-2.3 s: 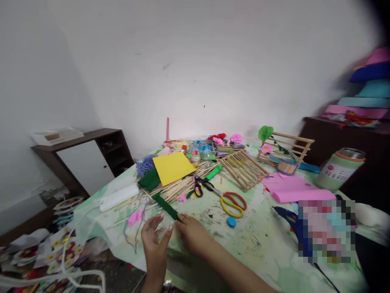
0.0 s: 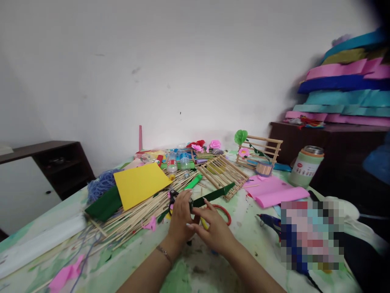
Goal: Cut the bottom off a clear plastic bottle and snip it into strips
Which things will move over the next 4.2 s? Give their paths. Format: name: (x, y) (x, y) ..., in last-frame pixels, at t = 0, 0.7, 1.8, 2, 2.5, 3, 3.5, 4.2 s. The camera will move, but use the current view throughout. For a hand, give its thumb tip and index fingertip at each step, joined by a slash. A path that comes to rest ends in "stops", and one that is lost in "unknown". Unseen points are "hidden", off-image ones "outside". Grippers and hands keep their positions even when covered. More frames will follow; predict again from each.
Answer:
clear plastic bottle piece: (191, 208) (191, 206) (192, 199) (177, 197) (173, 195) (184, 194) (198, 204) (182, 190)
dark green paper strip: (212, 195) (217, 194) (196, 204) (198, 196) (206, 214) (202, 192) (202, 201) (235, 213)
yellow and red handled scissors: (213, 215) (213, 215) (213, 215) (213, 215) (213, 215) (213, 215) (213, 215) (205, 219)
left hand: (196, 210)/(193, 194) (189, 192)/(196, 197) (184, 191)/(191, 191) (172, 188)/(181, 188) (163, 187)/(180, 188) (176, 188)/(192, 191) (195, 198)/(197, 196) (188, 193)/(183, 186)
right hand: (191, 224)/(189, 213) (196, 223)/(188, 212) (208, 209)/(199, 201) (215, 200)/(210, 199) (226, 191)/(221, 188) (209, 204)/(206, 190) (206, 204)/(205, 196) (212, 222)/(206, 211)

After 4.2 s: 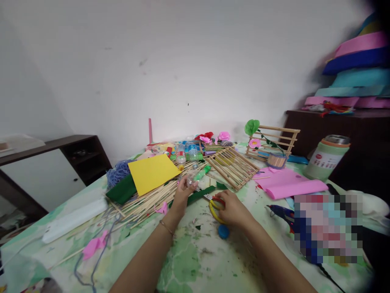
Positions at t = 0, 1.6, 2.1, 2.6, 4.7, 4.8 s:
clear plastic bottle piece: (191, 179) (175, 175) (182, 176) (183, 177) (204, 197) (203, 200)
left hand: (197, 182)/(192, 175) (163, 169)/(176, 167) (171, 169)/(184, 169) (175, 170)/(186, 169) (204, 211)/(207, 184) (207, 215)/(208, 185)
right hand: (220, 210)/(215, 200) (215, 205)/(212, 219) unknown

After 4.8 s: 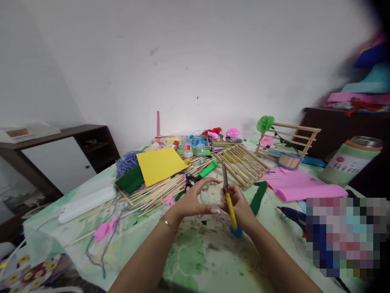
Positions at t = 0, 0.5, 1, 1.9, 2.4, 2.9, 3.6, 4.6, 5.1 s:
clear plastic bottle piece: (211, 195) (187, 173) (174, 171) (192, 173) (192, 173) (193, 173) stops
yellow and red handled scissors: (229, 198) (225, 199) (219, 203) (215, 206) (215, 205) (217, 205) (218, 205) stops
left hand: (215, 211)/(218, 181) (197, 186)/(189, 163) (178, 178)/(176, 159) (185, 169)/(195, 167) (186, 169)/(195, 165) (188, 170)/(195, 167) (191, 172)/(198, 167) (198, 177)/(202, 168) (198, 183)/(197, 166)
right hand: (217, 203)/(227, 191) (217, 204)/(221, 201) (212, 211)/(219, 207) (208, 214)/(215, 210) (208, 210)/(215, 209) (207, 214)/(218, 209) (208, 212)/(220, 210) (210, 210)/(224, 210) (210, 214)/(222, 210)

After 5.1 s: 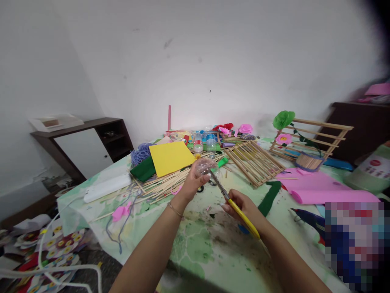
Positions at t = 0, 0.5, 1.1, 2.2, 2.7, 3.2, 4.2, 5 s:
clear plastic bottle piece: (206, 168) (204, 168) (203, 169) (202, 171) (202, 172) (204, 172) (206, 175) (209, 176)
left hand: (209, 176)/(208, 160) (212, 182)/(204, 159) (212, 181)/(204, 159) (211, 184)/(204, 161) (211, 184)/(203, 161) (212, 187)/(206, 163) (215, 187)/(208, 164) (218, 188)/(211, 165)
right hand: (219, 209)/(231, 205) (223, 213)/(234, 207) (226, 211)/(239, 207) (226, 210)/(240, 210) (224, 209)/(239, 209) stops

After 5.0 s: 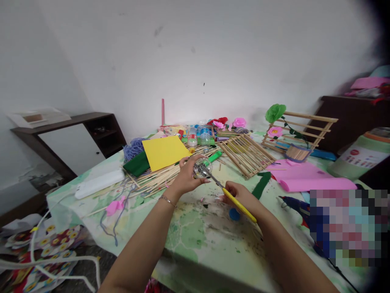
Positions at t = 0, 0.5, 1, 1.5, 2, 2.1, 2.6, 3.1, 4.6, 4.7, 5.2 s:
clear plastic bottle piece: (202, 168) (204, 169) (203, 169) (203, 169) (205, 158) (205, 158) (205, 166) (201, 164) (199, 158) stops
left hand: (210, 180)/(204, 157) (213, 182)/(207, 159) (211, 180)/(205, 158) (209, 179)/(204, 158) (203, 165)/(202, 156) (203, 162)/(205, 163) (203, 164)/(201, 166) (201, 167)/(199, 169) (192, 157)/(189, 162) stops
right hand: (217, 199)/(230, 196) (218, 197)/(227, 195) (222, 197)/(229, 196) (218, 198)/(227, 197) (222, 192)/(229, 192) (223, 192)/(230, 192) (220, 192)/(227, 192) (217, 193)/(226, 192) (217, 191)/(225, 196) (217, 190)/(225, 198) (221, 187)/(225, 199)

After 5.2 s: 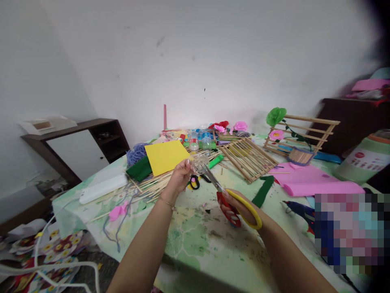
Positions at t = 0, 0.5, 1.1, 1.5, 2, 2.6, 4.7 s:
clear plastic bottle piece: (199, 164) (199, 164) (198, 163) (201, 161) (207, 169) (206, 168) hidden
yellow and red handled scissors: (225, 195) (226, 195) (222, 194) (223, 195) (226, 193) (224, 193) (238, 184)
left hand: (193, 164)/(188, 167) (193, 165)/(188, 169) (190, 162)/(188, 165) (195, 161)/(192, 165) (204, 173)/(203, 174) (205, 170)/(201, 173) (253, 210)/(244, 191)
right hand: (222, 192)/(227, 205) (217, 192)/(226, 201) (211, 203)/(224, 199) (212, 205)/(225, 201) (214, 197)/(225, 197) (215, 198)/(223, 202) (230, 185)/(234, 192)

